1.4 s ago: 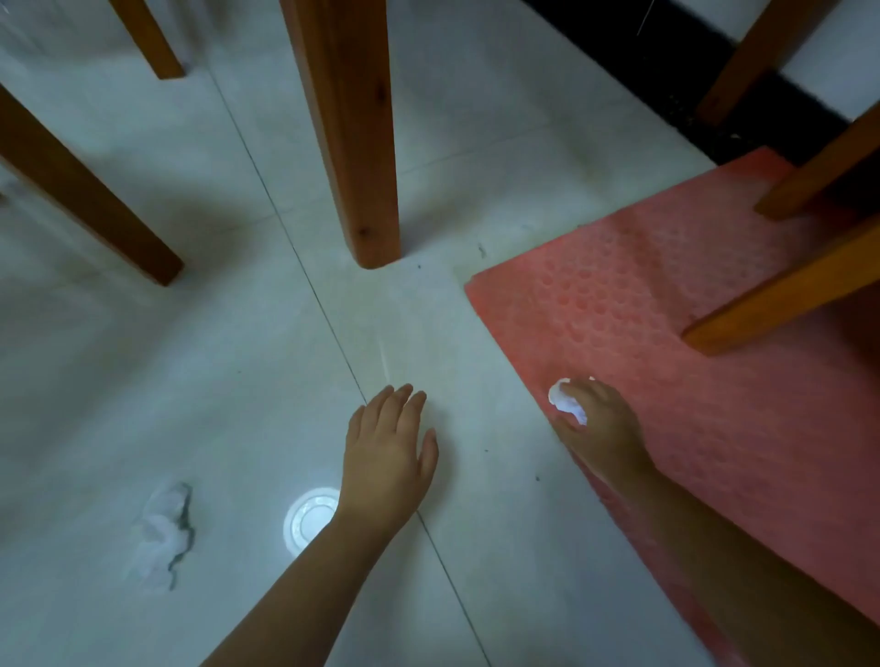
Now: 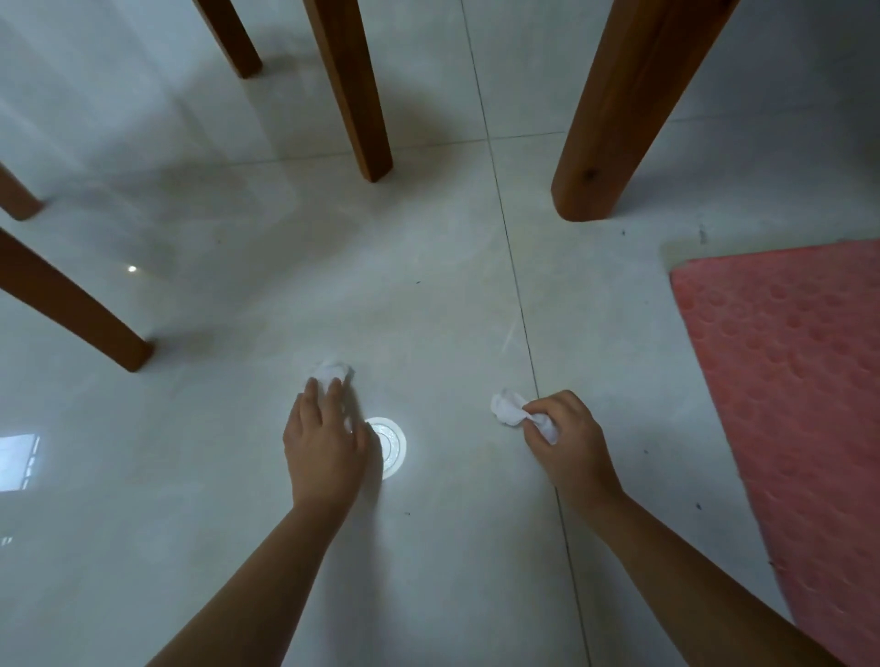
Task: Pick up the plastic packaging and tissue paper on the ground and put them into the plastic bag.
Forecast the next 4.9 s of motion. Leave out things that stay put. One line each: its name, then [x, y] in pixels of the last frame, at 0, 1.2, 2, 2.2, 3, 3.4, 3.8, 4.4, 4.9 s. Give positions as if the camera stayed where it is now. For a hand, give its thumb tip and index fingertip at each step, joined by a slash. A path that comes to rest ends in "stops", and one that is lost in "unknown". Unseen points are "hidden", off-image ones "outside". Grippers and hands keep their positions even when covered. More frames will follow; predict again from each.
crumpled white tissue: [523, 414] [660, 402] hidden hidden hidden hidden hidden hidden hidden
crumpled white tissue: [333, 381] [538, 387] hidden hidden hidden hidden hidden hidden hidden
left hand: [354, 422]/[330, 379] [528, 383]/[531, 370] unknown
right hand: [531, 424]/[527, 417] [657, 411]/[663, 400] unknown

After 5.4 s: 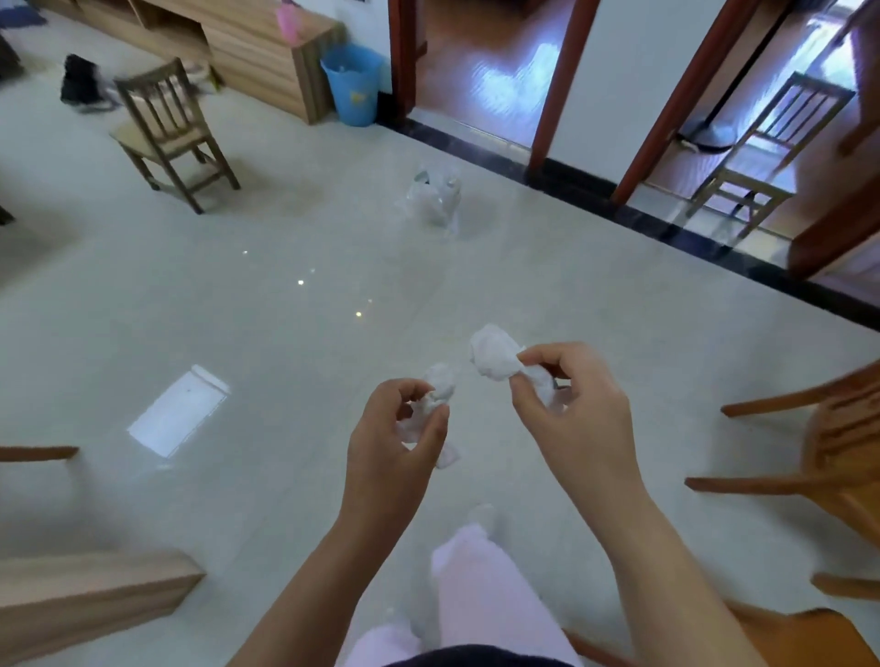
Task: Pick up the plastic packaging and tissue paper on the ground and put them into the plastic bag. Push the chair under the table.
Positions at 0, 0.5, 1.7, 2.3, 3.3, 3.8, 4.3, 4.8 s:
crumpled white tissue: [512, 363] [539, 135] [463, 36] [455, 104] [446, 106] hidden hidden hidden
crumpled white tissue: [429, 408] [486, 134] [433, 27] [428, 98] [439, 107] hidden hidden hidden
left hand: [442, 406]/[440, 398] [493, 137]/[493, 120] [435, 30]/[431, 28] [429, 99]/[426, 99] [433, 107]/[429, 106] [443, 56]/[445, 51] outside outside
right hand: [515, 379]/[518, 363] [542, 138]/[544, 124] [466, 37]/[467, 32] [457, 104]/[457, 104] [451, 111]/[454, 112] [469, 52]/[474, 49] outside outside

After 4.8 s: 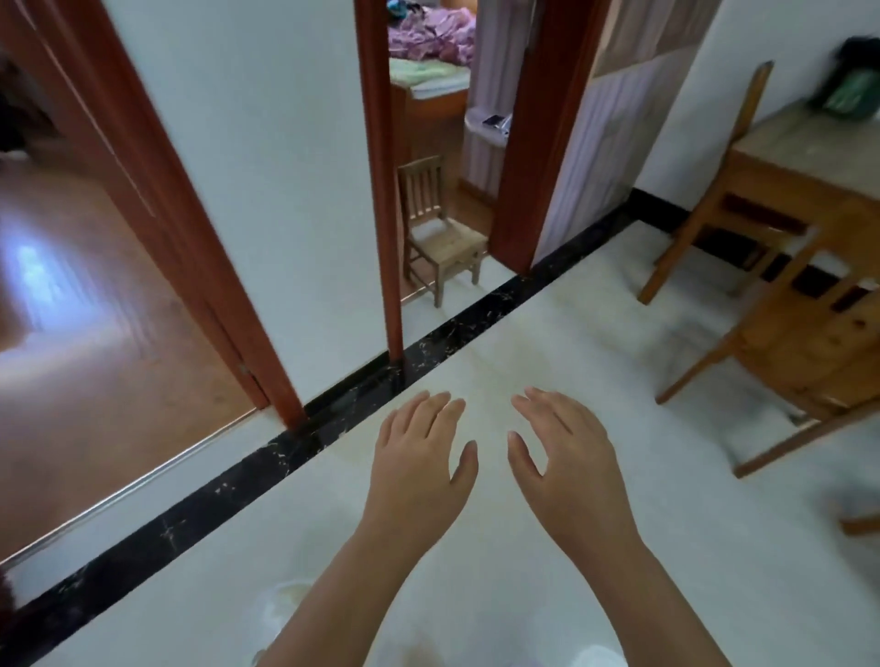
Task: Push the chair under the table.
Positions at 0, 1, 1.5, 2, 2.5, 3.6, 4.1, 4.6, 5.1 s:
wooden dining chair: [811, 351] [811, 351] [811, 351] [811, 351] [814, 360] [812, 362] [814, 354] [806, 321] [806, 298]
left hand: [468, 448]/[457, 407] [777, 314]/[780, 292] [858, 237]/[862, 220] outside outside outside outside outside outside
right hand: [514, 442]/[519, 405] [876, 339]/outside outside outside outside outside outside outside outside

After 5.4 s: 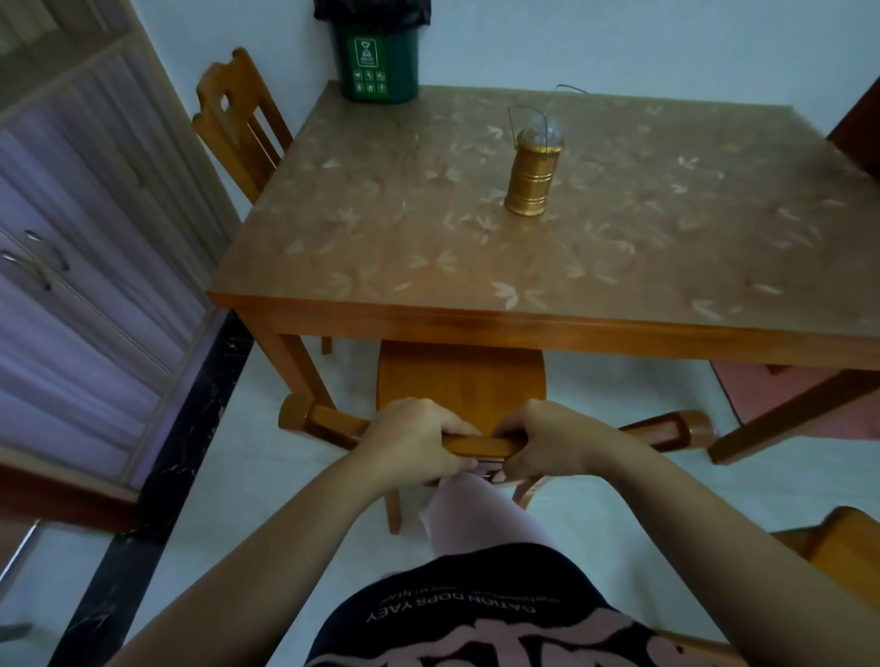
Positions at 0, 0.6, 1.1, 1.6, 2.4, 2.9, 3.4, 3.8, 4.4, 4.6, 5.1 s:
wooden dining chair: [465, 419] [469, 393] [463, 379] [468, 368] [471, 359] [469, 359] [476, 358] [842, 513] stops
left hand: [478, 456]/[490, 437] [479, 393]/[487, 376] [469, 373]/[475, 356] [469, 353]/[475, 340] [474, 339]/[482, 327] [476, 341]/[480, 328] [481, 334]/[476, 315] [527, 370]/[523, 340] outside outside outside
right hand: [495, 470]/[496, 465] [495, 405]/[496, 404] [480, 382]/[485, 386] [481, 363]/[489, 361] [485, 348]/[483, 346] [484, 351]/[476, 348] [501, 342]/[488, 328] [586, 385]/[583, 348] outside outside unknown

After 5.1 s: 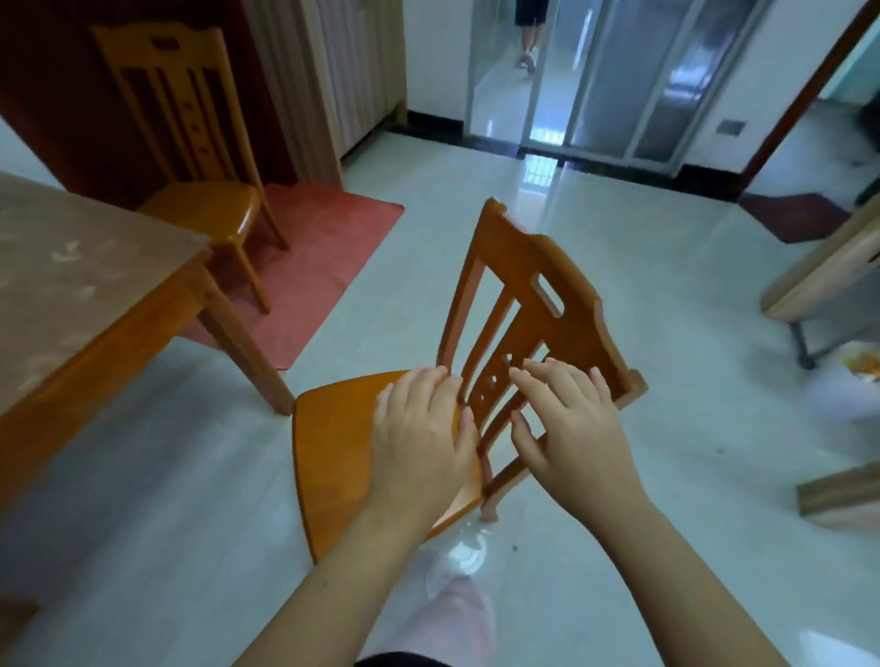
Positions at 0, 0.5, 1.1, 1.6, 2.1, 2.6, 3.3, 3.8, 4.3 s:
wooden dining chair: [474, 385] [474, 385] [474, 385] [474, 385] [470, 391] [469, 395] [467, 396] [459, 401] [374, 431]
left hand: [465, 411]/[455, 384] [520, 300]/[505, 284] [577, 274]/[547, 278] [561, 278]/[530, 288] [580, 280]/[565, 288] [572, 287]/[558, 294] [575, 294]/[559, 294] [574, 309]/[556, 299] [456, 321]/[446, 324]
right hand: [517, 414]/[513, 378] [560, 293]/[549, 269] [576, 277]/[554, 264] [545, 278]/[518, 276] [581, 274]/[555, 285] [568, 281]/[556, 290] [565, 281]/[554, 286] [569, 290]/[565, 293] [462, 310]/[457, 310]

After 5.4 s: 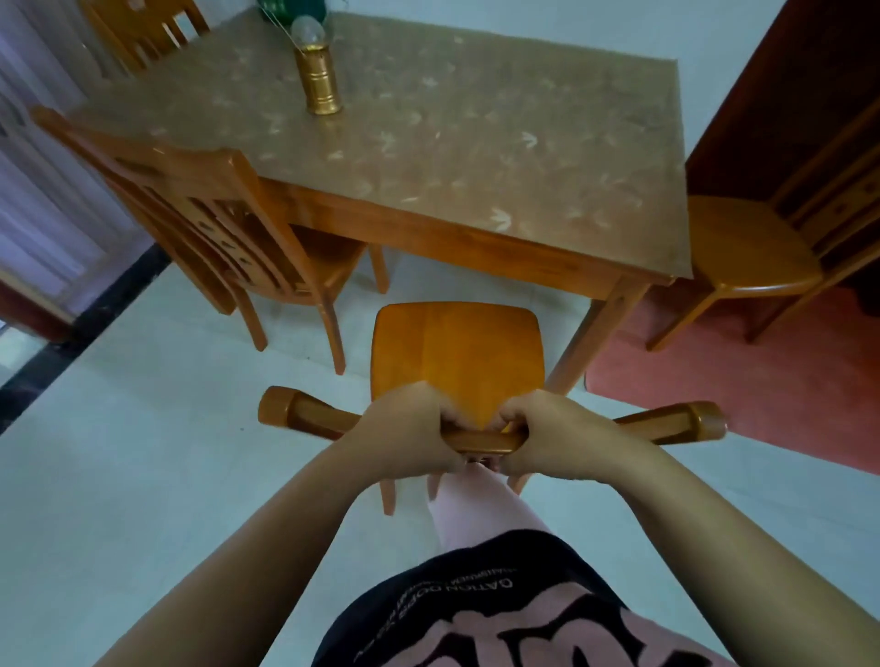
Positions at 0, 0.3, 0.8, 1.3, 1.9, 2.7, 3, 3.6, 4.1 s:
wooden dining chair: [465, 410] [453, 306] [430, 257] [406, 247] [393, 209] [395, 188] [394, 184] [393, 186] [376, 160]
left hand: [473, 452]/[481, 436] [459, 341]/[469, 334] [423, 288]/[434, 284] [394, 271]/[411, 266] [384, 221]/[398, 218] [382, 198]/[397, 192] [382, 195]/[396, 189] [382, 189]/[389, 179] [364, 143]/[356, 140]
right hand: [492, 465]/[485, 452] [476, 349]/[470, 333] [434, 289]/[433, 276] [409, 274]/[404, 262] [397, 216]/[395, 213] [407, 196]/[395, 187] [403, 194]/[395, 181] [408, 192]/[402, 182] [385, 145]/[386, 135]

